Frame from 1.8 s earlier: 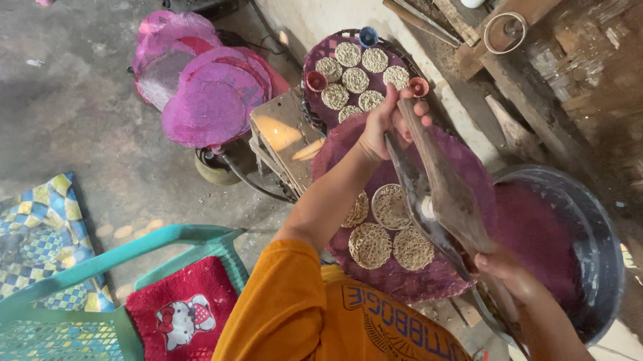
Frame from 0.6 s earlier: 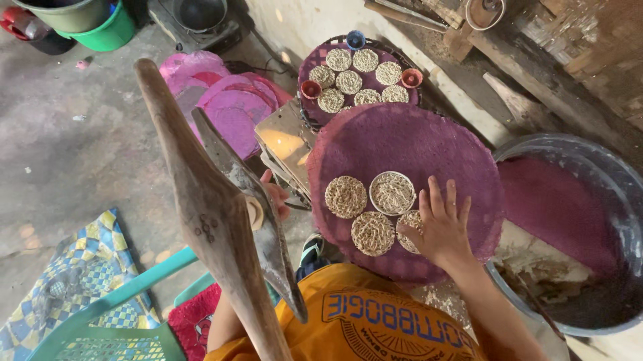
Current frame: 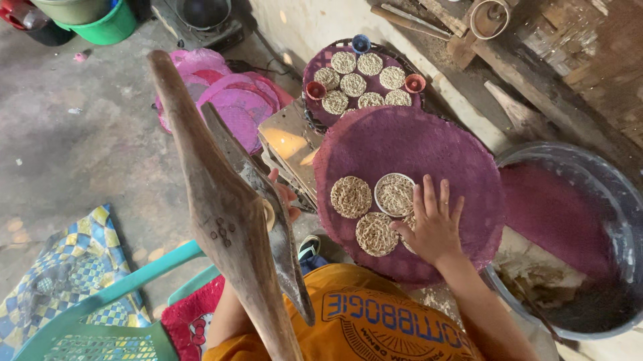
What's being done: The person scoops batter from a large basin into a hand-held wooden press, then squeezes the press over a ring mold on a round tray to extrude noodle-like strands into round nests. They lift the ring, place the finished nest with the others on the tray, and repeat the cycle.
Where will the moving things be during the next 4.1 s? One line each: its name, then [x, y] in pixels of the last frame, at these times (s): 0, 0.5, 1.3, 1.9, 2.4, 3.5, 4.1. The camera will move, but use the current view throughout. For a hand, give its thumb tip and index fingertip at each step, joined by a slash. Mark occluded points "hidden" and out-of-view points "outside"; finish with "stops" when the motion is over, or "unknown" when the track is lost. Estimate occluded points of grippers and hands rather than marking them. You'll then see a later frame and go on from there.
wooden press handle with white plunger: [227, 221] [228, 214] [234, 209] [232, 211] [197, 218] [526, 231] [393, 158]
wooden press base with metal barrel: [275, 216] [280, 213] [281, 206] [281, 212] [251, 217] hidden [430, 187]
white ring mold: [396, 195] [396, 195] [399, 192] [415, 183] [461, 208] [618, 269] [528, 182]
left hand: [297, 210]/[286, 206] [281, 198]/[276, 168] [291, 195]/[293, 179] [269, 190]/[280, 170] [269, 194]/[271, 169] [528, 254]/[539, 230] [461, 177]/[464, 156]
right hand: [395, 222]/[420, 185] [401, 217]/[422, 181] [421, 188]/[426, 187] [441, 185]/[445, 183] [487, 214]/[491, 214] [571, 257]/[578, 254] [529, 245]/[528, 239]

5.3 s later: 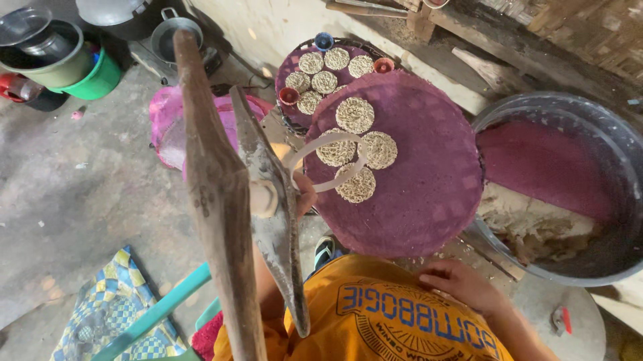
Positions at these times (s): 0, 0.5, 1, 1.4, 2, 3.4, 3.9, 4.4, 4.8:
wooden press handle with white plunger: [219, 196] [346, 178] [225, 190] [291, 180] [492, 193] [455, 192] [436, 197] [471, 177] [325, 190]
wooden press base with metal barrel: [273, 199] [373, 207] [272, 196] [329, 198] [415, 200] [423, 194] [411, 202] [437, 183] [379, 198]
white ring mold: [328, 162] [421, 189] [395, 211] [390, 213] stops
left hand: [308, 210]/[304, 183] [382, 204]/[378, 169] [310, 210]/[304, 175] [325, 192]/[314, 161] [370, 156]/[405, 90] [360, 95]/[389, 98] [345, 100]/[373, 106] [394, 154]/[424, 122] [352, 180]/[345, 151]
right hand: [423, 278]/[418, 276] [428, 186]/[430, 177] [410, 202]/[416, 192] [410, 205]/[422, 180] [521, 245]/[447, 229] [499, 216]/[482, 241] [473, 221]/[468, 235] [492, 247]/[473, 229] [418, 224]/[434, 188]

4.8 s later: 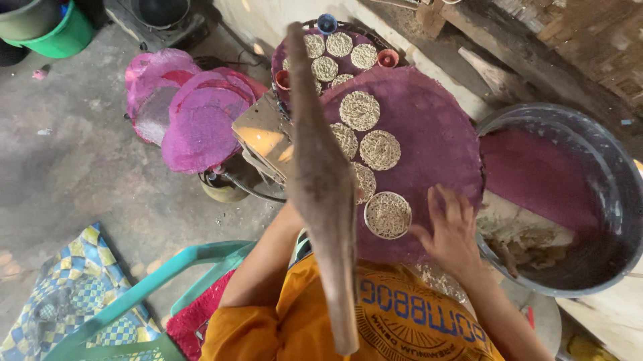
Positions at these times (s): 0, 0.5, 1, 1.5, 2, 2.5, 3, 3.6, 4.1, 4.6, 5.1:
wooden press handle with white plunger: [321, 186] [265, 197] [263, 194] [269, 194] [267, 198] [271, 199] [269, 194] [261, 196] [267, 191] [347, 173] [459, 158]
wooden press base with metal barrel: [377, 199] [303, 212] [301, 211] [308, 211] [307, 214] [311, 214] [308, 210] [298, 208] [303, 206] [314, 151] [433, 170]
white ring mold: [388, 215] [388, 215] [388, 215] [390, 215] [395, 212] [388, 213] [386, 213] [415, 184] [408, 176] stops
left hand: [352, 178]/[345, 146] [296, 184]/[306, 158] [296, 180]/[307, 156] [301, 181]/[309, 156] [301, 186]/[308, 160] [302, 187]/[308, 161] [301, 188]/[306, 162] [299, 190]/[302, 164] [305, 190]/[306, 164] [355, 182]/[348, 147] [385, 23]/[442, 20]
right hand: [411, 226]/[429, 191] [396, 244]/[411, 200] [413, 217]/[418, 213] [414, 213]/[419, 214] [417, 212]/[421, 211] [413, 211]/[419, 214] [411, 214]/[418, 219] [439, 191]/[443, 193] [430, 180]/[436, 180] [424, 208]/[407, 194] [487, 184]/[451, 202]

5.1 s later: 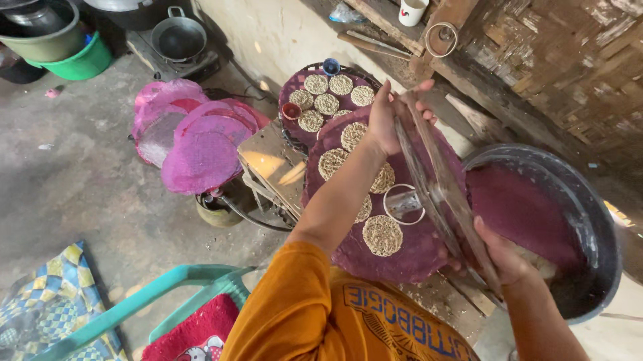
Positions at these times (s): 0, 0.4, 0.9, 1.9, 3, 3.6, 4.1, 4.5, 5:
wooden press handle with white plunger: [450, 191] [447, 202] [430, 180] [474, 190] [563, 287] [429, 220] [427, 258] [425, 272] [418, 285]
wooden press base with metal barrel: [427, 201] [428, 208] [411, 180] [452, 191] [476, 234] [356, 199] [345, 237] [347, 258] [341, 281]
long wooden spatula: [494, 287] [494, 287] [494, 287] [494, 287] [494, 287] [541, 299] [574, 307] [602, 288] [580, 286]
left hand: [386, 73]/[435, 74] [378, 97]/[416, 97] [376, 74]/[415, 79] [431, 178]/[419, 188] [466, 246]/[478, 225] [378, 199]/[384, 179] [367, 218]/[363, 197] [374, 234]/[365, 214] [370, 249]/[358, 226]
right hand: [476, 215]/[443, 231] [473, 220]/[461, 254] [450, 211]/[447, 227] [484, 236]/[467, 246] [593, 302]/[609, 300] [465, 290]/[466, 275] [541, 298]/[536, 296] [572, 285]/[571, 288] [552, 294]/[548, 292]

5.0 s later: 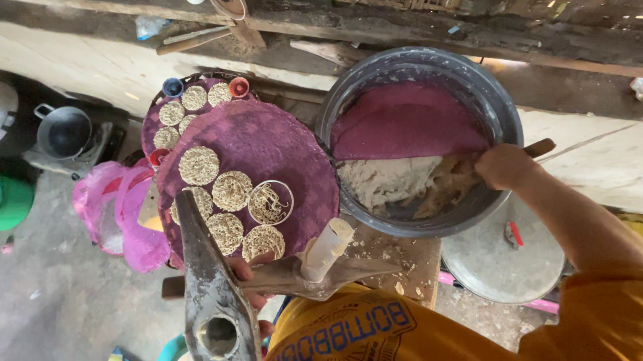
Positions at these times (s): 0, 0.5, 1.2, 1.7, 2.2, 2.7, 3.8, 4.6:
wooden press handle with white plunger: [313, 275] [322, 259] [382, 209] [397, 216] [386, 209] [380, 207] [379, 205] [371, 197]
wooden press base with metal barrel: [217, 331] [262, 281] [396, 177] [379, 156] [397, 175] [363, 150] [381, 162] [353, 144]
long wooden spatula: [497, 162] [462, 193] [529, 205] [538, 188] [522, 188] [486, 203] [529, 191] [501, 215]
left hand: [231, 282]/[226, 257] [274, 286]/[278, 239] [382, 189]/[378, 170] [386, 162]/[388, 145] [388, 184]/[385, 164] [371, 162]/[364, 152] [371, 171]/[370, 155] [363, 158]/[364, 137]
right hand: [488, 177]/[487, 175] [478, 203]/[476, 198] [446, 207]/[446, 182] [517, 169]/[521, 159] [454, 188]/[467, 169] [493, 186]/[501, 178] [486, 190]/[499, 167] [467, 198]/[472, 182]

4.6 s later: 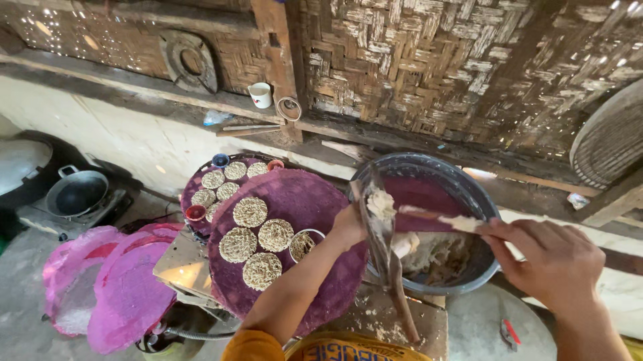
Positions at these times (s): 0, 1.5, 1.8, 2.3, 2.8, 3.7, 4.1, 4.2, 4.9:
wooden press handle with white plunger: [392, 256] [375, 238] [394, 237] [383, 216] [359, 225] [351, 198] [343, 208] [347, 208] [344, 226]
wooden press base with metal barrel: [379, 211] [308, 189] [315, 223] [320, 240] [339, 240] [328, 220] [324, 224] [328, 225] [325, 236]
long wooden spatula: [502, 231] hidden hidden [384, 277] [384, 277] [384, 277] [384, 277] [384, 277] hidden
left hand: [387, 221]/[386, 207] [320, 178]/[336, 165] [325, 238]/[324, 182] [323, 248]/[317, 227] [338, 250]/[337, 235] [257, 143]/[282, 134] [250, 155]/[267, 153] [255, 158]/[271, 156] [253, 167]/[275, 168]
right hand: [476, 234]/[479, 221] [422, 265]/[429, 238] [437, 250]/[380, 249] [381, 262]/[392, 201] [361, 273]/[370, 214] [385, 223]/[369, 227] [370, 229]/[366, 238] [377, 231]/[373, 244] [377, 257]/[377, 265]

